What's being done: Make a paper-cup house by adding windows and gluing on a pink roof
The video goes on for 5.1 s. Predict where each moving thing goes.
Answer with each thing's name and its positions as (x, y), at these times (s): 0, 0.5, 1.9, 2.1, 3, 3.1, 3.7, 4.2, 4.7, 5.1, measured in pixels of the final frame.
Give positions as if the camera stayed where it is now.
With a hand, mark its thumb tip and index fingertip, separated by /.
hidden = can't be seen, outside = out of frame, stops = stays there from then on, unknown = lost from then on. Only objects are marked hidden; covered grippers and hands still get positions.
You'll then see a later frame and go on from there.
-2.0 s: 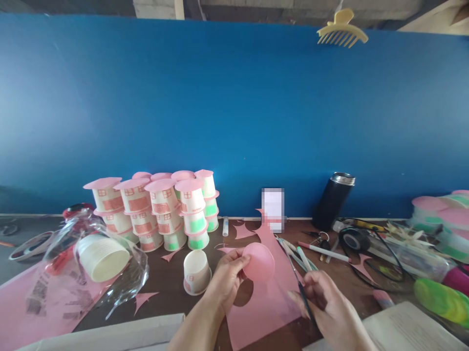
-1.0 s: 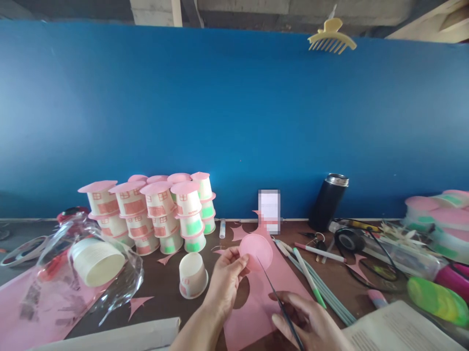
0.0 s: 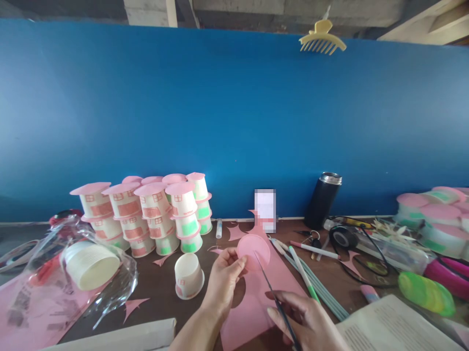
black-handled scissors: (275, 296) (274, 297) (276, 298) (276, 298) (277, 300) (277, 299) (276, 299) (292, 280) (287, 287) (285, 292)
right hand: (266, 304)/(269, 316) (266, 306)/(269, 315) (267, 305)/(271, 317) (267, 306)/(271, 319) (265, 306)/(274, 321) (265, 307)/(272, 320) (265, 309)/(278, 325) (287, 294)/(307, 305) (285, 303)/(300, 306) (289, 303)/(299, 306)

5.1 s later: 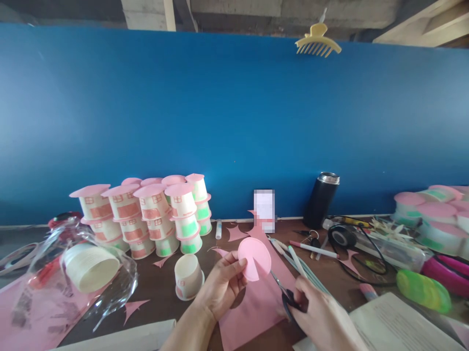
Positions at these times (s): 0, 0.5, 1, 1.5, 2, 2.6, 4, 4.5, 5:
pink paper circle: (254, 259) (268, 272) (284, 285) (286, 296) (283, 301) (264, 272) (278, 276) (278, 284) (277, 291)
black-handled scissors: (284, 292) (279, 301) (281, 308) (281, 322) (275, 329) (304, 271) (328, 271) stops
left hand: (247, 259)/(244, 261) (258, 268)/(258, 268) (273, 276)/(269, 281) (277, 284)/(271, 289) (273, 288)/(271, 290) (259, 266)/(255, 272) (267, 298)/(280, 287) (265, 290)/(270, 294) (262, 284)/(266, 289)
right hand: (288, 303)/(298, 306) (285, 308)/(294, 315) (289, 306)/(281, 301) (287, 314)/(284, 316) (284, 320)/(280, 320) (313, 283)/(313, 285) (285, 274)/(286, 282) (284, 282)/(285, 284) (286, 292)/(279, 281)

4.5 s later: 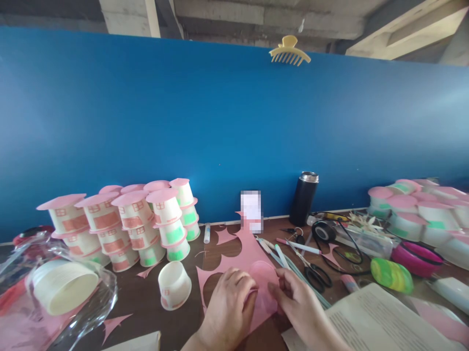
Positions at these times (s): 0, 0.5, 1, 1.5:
right hand: (270, 280)/(270, 283) (272, 290)/(266, 280) (277, 274)/(276, 269) (279, 272)/(277, 270)

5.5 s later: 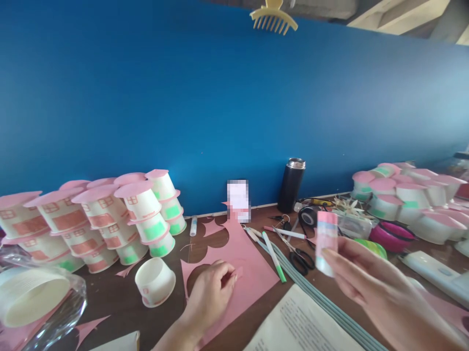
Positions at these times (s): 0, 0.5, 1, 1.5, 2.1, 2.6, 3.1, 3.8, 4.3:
pink glue stick: (327, 242) (257, 250) (262, 249) (265, 245) (261, 244) (259, 250) (259, 251) (256, 251) (251, 256)
left hand: (235, 273)/(232, 285) (233, 277)/(236, 283) (229, 276)/(232, 283) (224, 284)/(233, 282) (232, 292)/(240, 283) (229, 293)/(237, 277) (231, 293)/(241, 276) (237, 288)/(241, 278) (233, 277)/(235, 286)
right hand: (322, 250)/(316, 252) (243, 253)/(248, 253) (252, 252)/(252, 254) (251, 248)/(254, 249) (250, 247)/(252, 250) (253, 248)/(251, 254) (250, 250)/(251, 256) (251, 248)/(253, 256) (241, 263)/(245, 265)

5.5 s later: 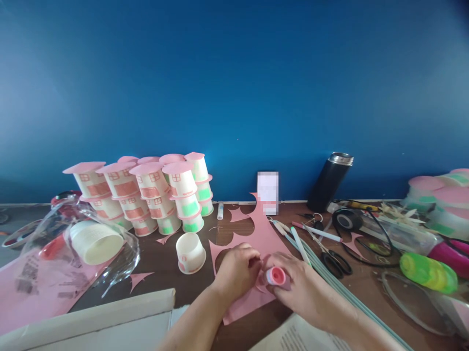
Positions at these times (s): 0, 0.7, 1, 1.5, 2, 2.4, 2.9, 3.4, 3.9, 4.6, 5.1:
pink glue stick: (276, 277) (286, 290) (291, 267) (282, 272) (286, 276) (291, 272) (284, 270) (283, 274) (284, 281) (275, 268) (277, 279)
right hand: (276, 281)/(272, 283) (285, 290)/(277, 295) (283, 281)/(281, 278) (278, 285)/(279, 282) (280, 286)/(282, 287) (282, 286)/(284, 281) (276, 274)/(276, 276) (276, 274)/(269, 275) (281, 276)/(270, 283) (274, 276)/(273, 280) (282, 294)/(275, 289)

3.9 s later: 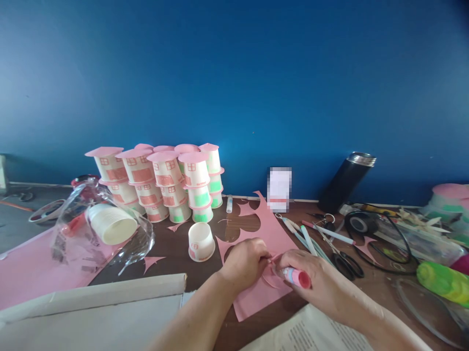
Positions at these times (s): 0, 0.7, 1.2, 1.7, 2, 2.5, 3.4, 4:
pink glue stick: (295, 277) (286, 263) (288, 275) (301, 263) (296, 271) (295, 277) (293, 257) (289, 266)
right hand: (292, 272)/(281, 278) (285, 271)/(284, 275) (292, 289)/(285, 284) (291, 272)/(289, 268) (292, 280)/(284, 275) (292, 281)/(285, 281) (281, 264)/(280, 265) (278, 271)/(274, 268)

